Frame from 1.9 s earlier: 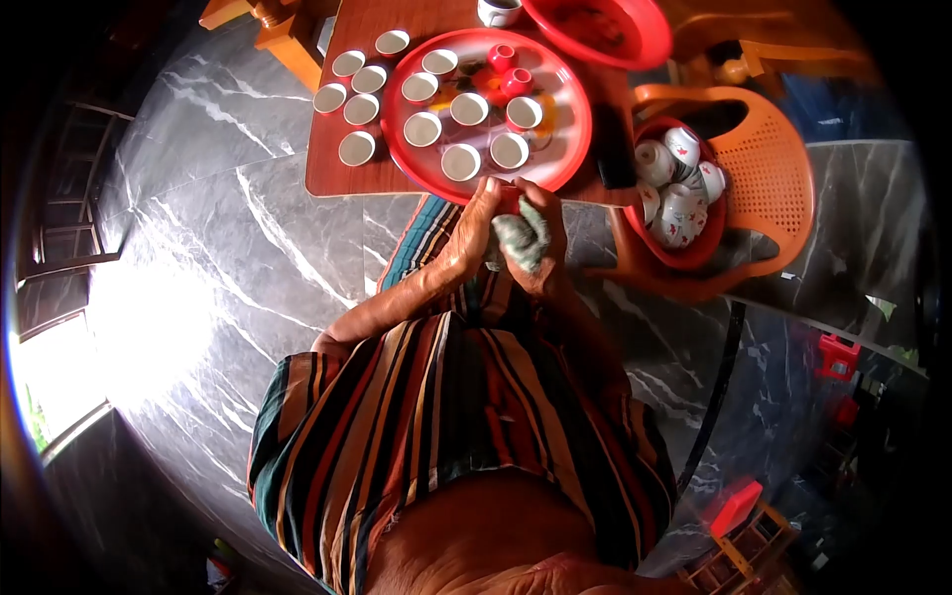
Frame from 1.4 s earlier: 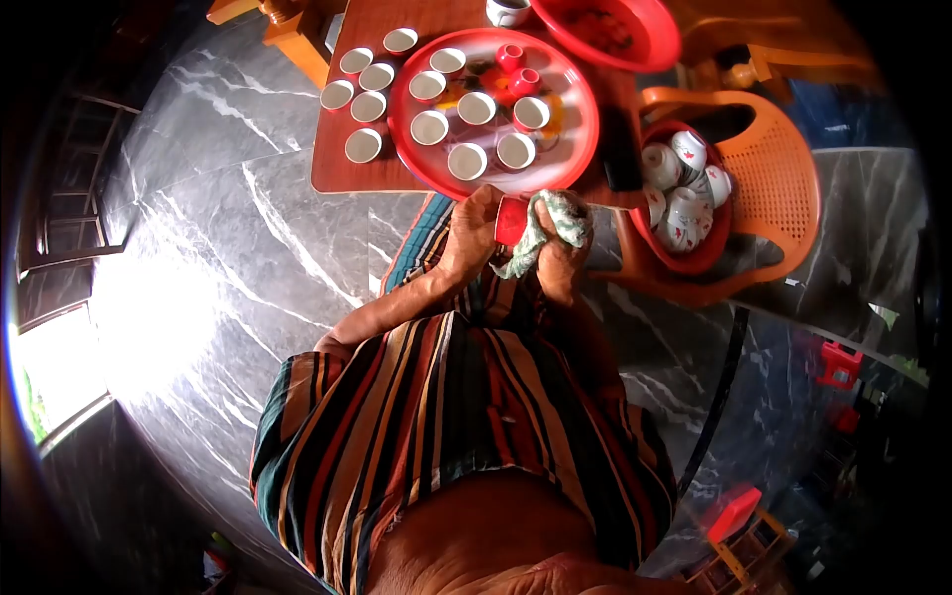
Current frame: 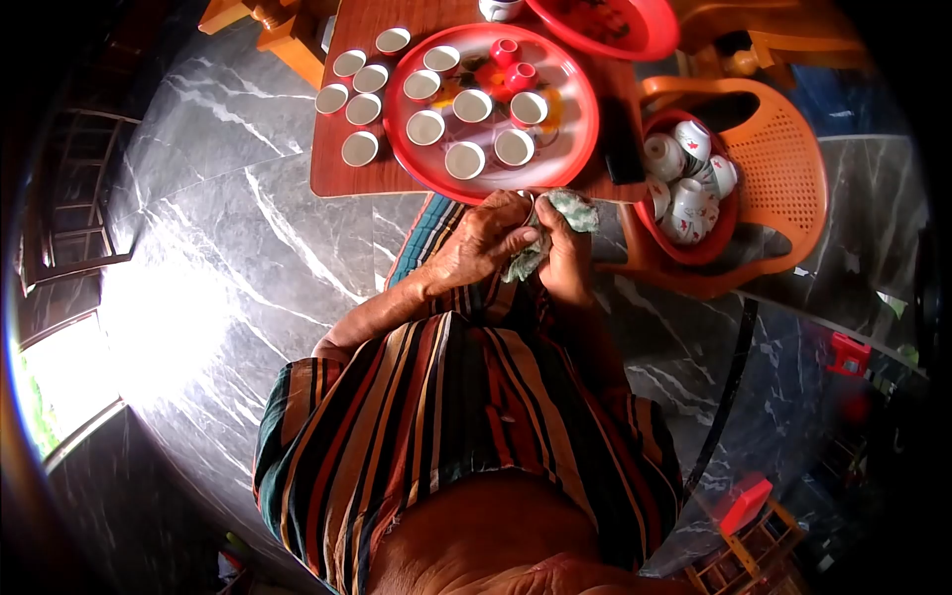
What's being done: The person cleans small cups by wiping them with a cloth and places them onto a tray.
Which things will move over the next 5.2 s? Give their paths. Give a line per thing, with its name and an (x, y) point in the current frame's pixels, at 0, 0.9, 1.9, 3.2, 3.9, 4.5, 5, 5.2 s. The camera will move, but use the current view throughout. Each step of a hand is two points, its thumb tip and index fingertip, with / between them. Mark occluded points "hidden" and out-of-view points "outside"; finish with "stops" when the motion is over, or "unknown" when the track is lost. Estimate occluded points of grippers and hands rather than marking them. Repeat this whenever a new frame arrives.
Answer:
green patterned cloth: (550, 228) (554, 232) (571, 243) (602, 153) (537, 251) (551, 217) (541, 275) (563, 222)
small red cup with white inside: (524, 217) (532, 212) (557, 134) stops
small red cup with white inside: (521, 76) (521, 76) (521, 76) (561, 172) (565, 203) (535, 235) (557, 221) (540, 224)
left hand: (537, 240)/(534, 219) (518, 189)/(522, 203) (558, 163)/(569, 145) (553, 132)/(569, 167) (564, 230)/(568, 177) (541, 198)/(540, 218) (544, 251)/(549, 197) (538, 225)/(535, 208)
right hand: (545, 201)/(541, 200) (558, 193)/(554, 194) (583, 240)/(594, 205) (600, 192)/(622, 161) (556, 211)/(541, 202) (548, 230)/(555, 195) (546, 230)/(543, 202) (564, 233)/(566, 202)

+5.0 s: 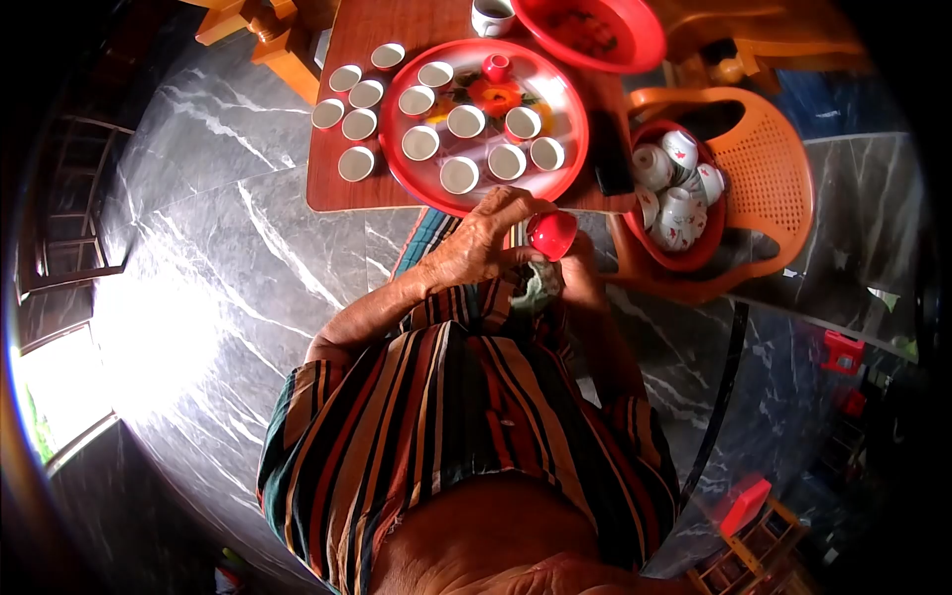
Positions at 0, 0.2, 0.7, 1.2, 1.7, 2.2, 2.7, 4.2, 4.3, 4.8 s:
green patterned cloth: (537, 286) (558, 233) (530, 289) (543, 243) (531, 294) (556, 228) (584, 236) (554, 223) (552, 227) (528, 276)
small red cup with white inside: (552, 234) (535, 236) (544, 234) (525, 240) (538, 238) (529, 236) (516, 204) (528, 231) stops
left hand: (541, 262)/(545, 210) (535, 238)/(531, 221) (531, 261)/(542, 210) (528, 276)/(533, 216) (534, 274)/(550, 209) (531, 270)/(534, 214) (498, 190)/(511, 189) (520, 252)/(537, 205) (520, 257)/(536, 206) (519, 238)/(536, 208)
right hand: (540, 242)/(537, 215) (558, 244)/(560, 214) (535, 228)/(527, 214) (540, 246)/(547, 222) (528, 239)/(523, 229) (545, 232)/(548, 208) (568, 248)/(575, 213) (560, 207)/(552, 200) (556, 210)/(547, 200) (520, 279)/(525, 247)

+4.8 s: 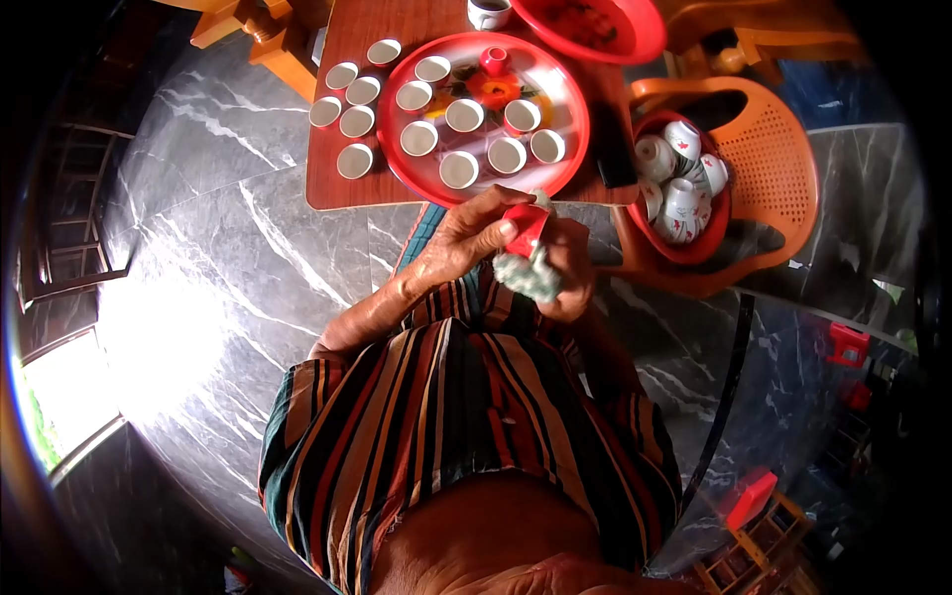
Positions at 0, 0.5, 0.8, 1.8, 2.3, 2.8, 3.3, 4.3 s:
green patterned cloth: (528, 271) (562, 228) (520, 288) (529, 270) (560, 236) (524, 279) (557, 253) (562, 227)
small red cup with white inside: (524, 231) (526, 225) (517, 245) (536, 234) (535, 242) (541, 226) (486, 76) (493, 87)
left hand: (518, 232)/(535, 202) (514, 237)/(520, 186) (513, 236)/(535, 215) (531, 261)/(533, 215) (541, 250)/(521, 223) (543, 251)/(528, 211) (505, 87)/(485, 55) (524, 62)/(495, 37)
right hand: (521, 273)/(525, 242) (580, 218)/(559, 207) (520, 291)/(523, 262) (524, 230)/(532, 213) (534, 239)/(545, 219) (524, 236)/(526, 215) (578, 244)/(555, 234) (596, 228)/(568, 204)

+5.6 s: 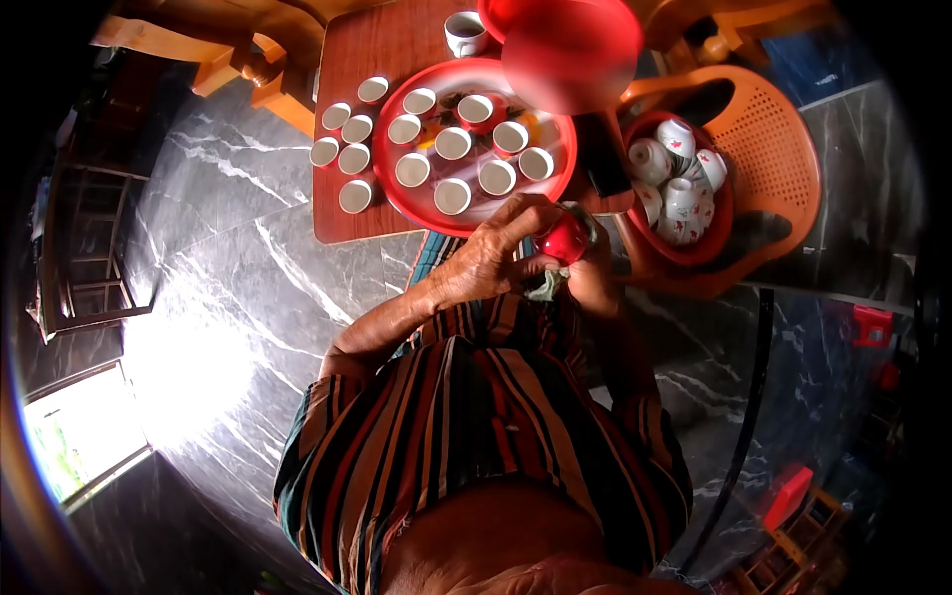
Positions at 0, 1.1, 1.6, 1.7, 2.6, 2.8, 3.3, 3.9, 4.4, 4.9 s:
green patterned cloth: (550, 281) (538, 268) (524, 320) (547, 259) (539, 252) (511, 317) (512, 265) (527, 248) (546, 247) (538, 255)
small red cup with white inside: (561, 238) (514, 269) (520, 259) (517, 262) (512, 261) (517, 259) (511, 221) (502, 230) (508, 262) (502, 257)
left hand: (560, 268)/(567, 217) (524, 251)/(521, 235) (527, 291)/(512, 231) (525, 287)/(515, 228) (524, 258)/(508, 233) (522, 275)/(509, 230) (497, 206)/(516, 205) (491, 241)/(504, 226) (493, 244)/(510, 241) (488, 233)/(492, 249)
right hand: (549, 232)/(550, 215) (532, 259)/(535, 241) (515, 264)/(501, 251) (515, 262)/(515, 243) (516, 250)/(525, 226) (509, 268)/(492, 261) (517, 256)/(521, 227) (513, 253)/(507, 245) (549, 238)/(543, 248) (508, 269)/(518, 229)

